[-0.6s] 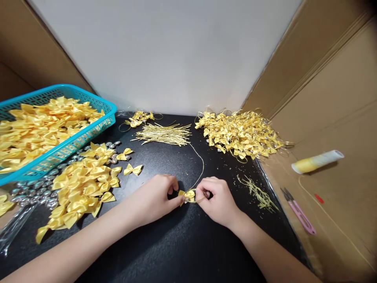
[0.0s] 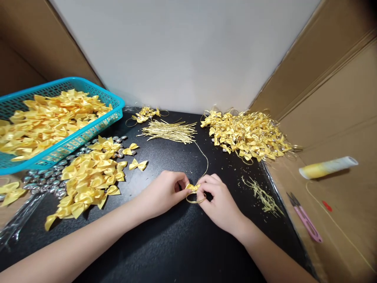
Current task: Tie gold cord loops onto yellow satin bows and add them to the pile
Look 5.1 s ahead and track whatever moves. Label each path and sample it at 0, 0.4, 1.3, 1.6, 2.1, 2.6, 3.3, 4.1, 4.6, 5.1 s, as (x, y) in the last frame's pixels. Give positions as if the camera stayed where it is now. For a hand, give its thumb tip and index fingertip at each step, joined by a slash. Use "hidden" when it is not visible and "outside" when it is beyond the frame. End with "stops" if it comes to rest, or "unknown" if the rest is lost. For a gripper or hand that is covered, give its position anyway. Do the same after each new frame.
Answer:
yellow satin bow with silver bell: (193, 189) (193, 188) (195, 186) (196, 195) (196, 191) (190, 178) (191, 142) (172, 144) (176, 146) (179, 159)
gold cord: (207, 169) (206, 169) (205, 166) (201, 170) (199, 167) (191, 170) (218, 154) (217, 170) (215, 176) (228, 176)
left hand: (191, 191)/(189, 195) (199, 195)/(190, 196) (196, 191)/(186, 199) (196, 198)/(187, 204) (197, 196)/(188, 204) (189, 177)/(184, 184) (190, 143)/(185, 147) (175, 146)/(172, 148) (175, 148)/(171, 156) (178, 160)/(179, 164)
right hand: (198, 193)/(199, 203) (199, 189)/(201, 201) (200, 189)/(193, 179) (203, 187)/(199, 194) (198, 188)/(197, 198) (216, 189)/(211, 196) (285, 171)/(278, 177) (298, 196)/(293, 201) (266, 193)/(266, 197) (314, 187)/(317, 196)

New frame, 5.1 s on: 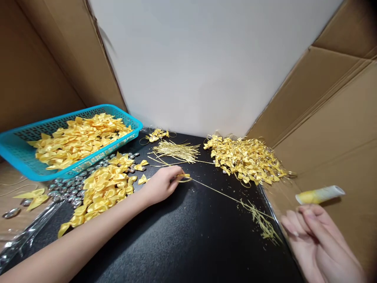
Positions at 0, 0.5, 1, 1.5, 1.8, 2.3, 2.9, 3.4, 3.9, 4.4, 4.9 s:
yellow satin bow with silver bell: (184, 177) (183, 169) (187, 173) (187, 176) (192, 191) (194, 196) (194, 198) (194, 200) stops
gold cord: (227, 196) (216, 207) (207, 217) (201, 193) (206, 195) (201, 200) stops
left hand: (183, 178)/(184, 181) (181, 173)/(175, 174) (182, 175)/(179, 176) (181, 180)/(179, 182) (189, 194)/(181, 201) (194, 199)/(188, 207) (194, 202)/(188, 209) (194, 204)/(187, 211) (194, 203)/(187, 211) (193, 204)/(186, 213) (194, 203)/(184, 211)
right hand: (300, 210)/(304, 219) (265, 222)/(262, 229) (229, 227)/(230, 238) (210, 189)/(210, 196) (212, 173)/(212, 179) (205, 206)/(200, 208) (206, 206)/(202, 214) (207, 205)/(202, 210) (205, 206)/(202, 212) stops

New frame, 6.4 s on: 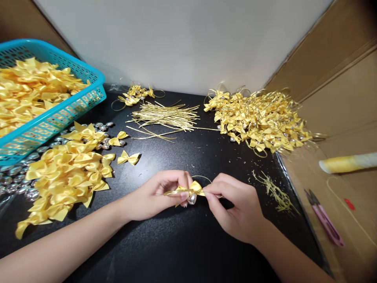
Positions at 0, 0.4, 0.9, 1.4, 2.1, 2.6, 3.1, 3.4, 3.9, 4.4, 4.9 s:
left hand: (193, 195)/(180, 203) (193, 196)/(183, 203) (192, 196)/(182, 203) (191, 191)/(181, 200) (192, 190)/(182, 197) (192, 191)/(182, 197) (192, 190)/(181, 197) (193, 190)/(182, 197) (193, 189)/(184, 194) (194, 189)/(184, 194) (197, 191)/(186, 197)
right hand: (211, 193)/(205, 202) (207, 196)/(201, 204) (208, 196)/(203, 206) (202, 191)/(199, 201) (204, 189)/(199, 197) (203, 190)/(199, 199) (206, 189)/(200, 199) (205, 189)/(199, 198) (200, 190)/(197, 200) (196, 191)/(197, 197) (197, 190)/(194, 198)

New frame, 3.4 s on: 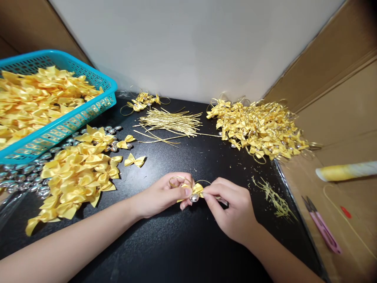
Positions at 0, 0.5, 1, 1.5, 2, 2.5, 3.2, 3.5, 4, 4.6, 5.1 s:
yellow satin bow with silver bell: (196, 191) (196, 189) (197, 189) (197, 189) (195, 184) (194, 188) (194, 173) (193, 174) (191, 175) (191, 173) (195, 176)
gold cord: (204, 181) (203, 180) (203, 181) (203, 181) (201, 185) (203, 191) (212, 178) (217, 176) (276, 170) (270, 165) (211, 174)
left hand: (197, 193)/(186, 199) (197, 191)/(188, 196) (197, 192)/(187, 197) (200, 194)/(189, 199) (198, 188)/(188, 194) (202, 191)/(190, 199) (194, 177)/(186, 185) (193, 176)/(187, 184) (193, 179)/(185, 185) (193, 175)/(187, 182) (194, 175)/(188, 186)
right hand: (208, 193)/(202, 201) (203, 193)/(200, 203) (199, 194)/(199, 200) (200, 193)/(197, 201) (202, 188)/(200, 193) (204, 192)/(198, 193) (251, 176)/(246, 178) (260, 178)/(260, 174) unknown

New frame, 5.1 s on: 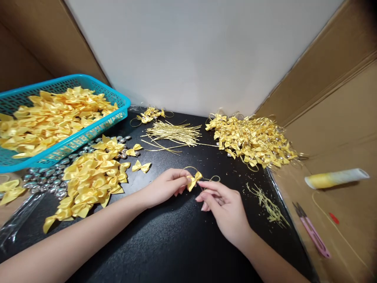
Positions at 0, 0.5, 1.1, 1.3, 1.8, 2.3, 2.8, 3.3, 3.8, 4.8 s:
left hand: (194, 180)/(189, 190) (196, 182)/(190, 196) (196, 181)/(188, 196) (196, 182)/(190, 196) (197, 183)/(191, 196) (197, 183)/(192, 198) (196, 183)/(193, 198) (196, 183)/(194, 195) (199, 186)/(195, 196) (197, 183)/(194, 184)
right hand: (201, 193)/(197, 187) (202, 192)/(202, 200) (202, 194)/(204, 203) (203, 195)/(205, 204) (203, 194)/(204, 203) (203, 193)/(204, 202) (201, 191)/(202, 198) (199, 192)/(201, 198) (200, 191)/(202, 196) (200, 188)/(202, 194)

